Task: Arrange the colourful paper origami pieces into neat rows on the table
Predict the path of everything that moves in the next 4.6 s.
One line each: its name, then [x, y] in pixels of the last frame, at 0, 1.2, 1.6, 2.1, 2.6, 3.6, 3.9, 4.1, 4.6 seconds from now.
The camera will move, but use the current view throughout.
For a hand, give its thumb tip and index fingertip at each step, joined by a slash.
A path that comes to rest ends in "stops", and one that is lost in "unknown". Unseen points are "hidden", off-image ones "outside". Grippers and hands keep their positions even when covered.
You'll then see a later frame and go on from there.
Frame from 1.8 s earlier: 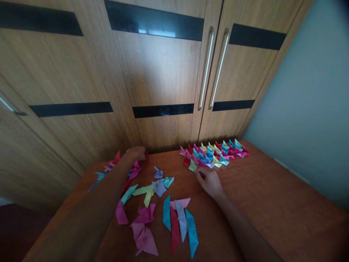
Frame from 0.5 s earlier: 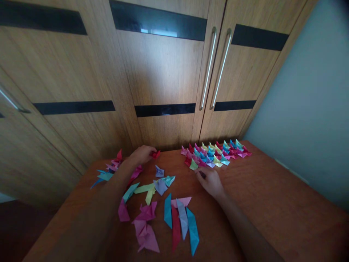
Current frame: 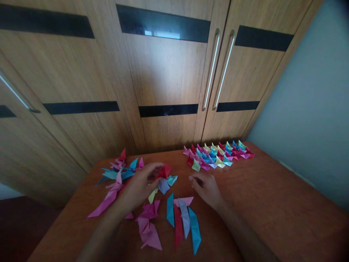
red origami boat: [165, 172] [191, 165] [239, 157] [236, 159] [235, 159] stops
left hand: [161, 178]/[165, 167] [151, 195]/[155, 185] [150, 193]/[154, 185] [150, 195]/[154, 185] [152, 195]/[156, 186] [145, 196]/[150, 190] [144, 197]/[147, 202] [148, 207]/[149, 210] [147, 192]/[152, 190]
right hand: [191, 178]/[191, 184] [202, 173]/[200, 170] [244, 162]/[246, 161] [242, 164]/[245, 163] [239, 165]/[241, 166] [196, 177]/[193, 180] [195, 179]/[192, 181] stops

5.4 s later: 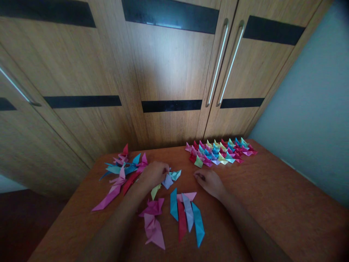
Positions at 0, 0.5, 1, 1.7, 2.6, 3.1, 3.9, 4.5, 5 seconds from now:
mint green origami boat: [175, 175] [170, 161] [174, 180] [206, 156] [246, 156] stops
left hand: [163, 174]/[168, 175] [160, 163]/[162, 162] [163, 186]/[167, 184] [159, 183]/[161, 180] [154, 180]/[157, 177] [127, 169]/[127, 166] [150, 187]/[156, 180] [135, 181]/[140, 174] [155, 169]/[160, 161]
right hand: [198, 176]/[195, 178] [198, 176]/[195, 177] [188, 185]/[185, 179] [216, 164]/[213, 161] [250, 160]/[253, 160] [249, 160]/[252, 160] [237, 156]/[236, 153] [190, 180]/[187, 182] [195, 198]/[192, 194]

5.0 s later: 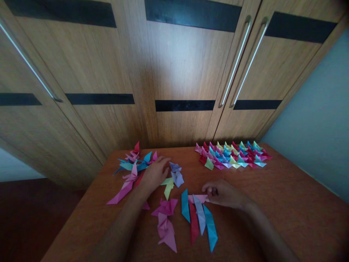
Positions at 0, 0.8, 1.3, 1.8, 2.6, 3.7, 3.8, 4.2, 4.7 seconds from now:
lavender origami boat: [175, 167] [175, 166] [179, 179] [188, 188] [251, 147] [268, 159] [268, 159] [271, 161] [271, 161]
light pink folded paper strip: [198, 199] [190, 196] stops
left hand: [166, 168]/[172, 160] [168, 166]/[171, 164] [171, 182]/[175, 179] [178, 189]/[185, 186] [166, 182]/[168, 178] [166, 182]/[167, 178] [166, 182]/[168, 178] [167, 184]/[170, 179] [163, 186]/[170, 182]
right hand: [207, 199]/[203, 195] [200, 190]/[196, 190] [198, 184]/[196, 179] [197, 190]/[193, 188] [257, 157]/[256, 154] [272, 164]/[275, 164] [273, 165]/[275, 164] [278, 168]/[278, 167] [209, 181]/[205, 180]

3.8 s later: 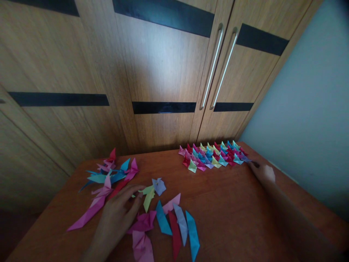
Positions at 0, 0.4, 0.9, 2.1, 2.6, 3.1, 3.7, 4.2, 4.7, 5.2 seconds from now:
magenta origami crane: [143, 222] [143, 222] [143, 222] [149, 226] [149, 223] [137, 214] [133, 206] [133, 206] [135, 204] [134, 202]
pink origami crane: [142, 247] [142, 247] [142, 247] [142, 247] [142, 247] [135, 239] [128, 230] [128, 230] [127, 236] [125, 242]
left hand: [143, 194]/[145, 189] [144, 197]/[148, 190] [140, 200]/[148, 193] [155, 218]/[159, 208] [145, 218]/[155, 210] [135, 205]/[143, 198] [131, 198]/[135, 191] [132, 198]/[137, 192] stops
right hand: [249, 163]/[251, 162] [253, 166]/[253, 165] [191, 186]/[187, 186] [176, 201]/[172, 200] [180, 203]/[174, 201] [178, 206]/[174, 203] [178, 205]/[176, 202] [177, 207]/[171, 200] stops

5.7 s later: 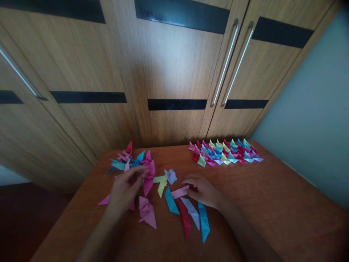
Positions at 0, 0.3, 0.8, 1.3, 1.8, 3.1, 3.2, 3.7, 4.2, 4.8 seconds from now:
magenta origami crane: [148, 177] [167, 192] [174, 201] [177, 186] [176, 191] [181, 197] [181, 198] [181, 198] [179, 196] [178, 188]
left hand: [146, 174]/[148, 169] [159, 187]/[162, 184] [171, 197]/[177, 195] [174, 192]/[174, 186] [172, 196]/[178, 198] [174, 198]/[174, 203] [172, 201]/[172, 206] [166, 199]/[165, 207] [165, 194]/[161, 206] [173, 189]/[175, 191]
right hand: [188, 191]/[182, 187] [188, 179]/[179, 185] [177, 196]/[178, 203] [186, 181]/[182, 185] [180, 190]/[179, 193] [193, 193]/[188, 197] [195, 194]/[189, 199] [201, 190]/[199, 198] [196, 189]/[197, 199] [187, 183]/[187, 193]

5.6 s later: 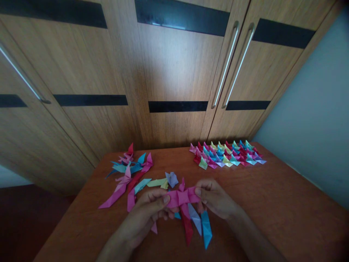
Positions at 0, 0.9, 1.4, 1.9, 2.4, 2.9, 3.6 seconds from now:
magenta origami crane: [183, 197] [178, 183] [180, 187] [210, 172] [209, 171] stops
left hand: [172, 198]/[172, 203] [170, 190]/[172, 192] [177, 193]/[180, 196] [176, 194]/[183, 200] stops
right hand: [195, 190]/[196, 201] [202, 170]/[199, 178] [183, 193]/[184, 196] [212, 178]/[214, 182] [212, 176]/[213, 179] stops

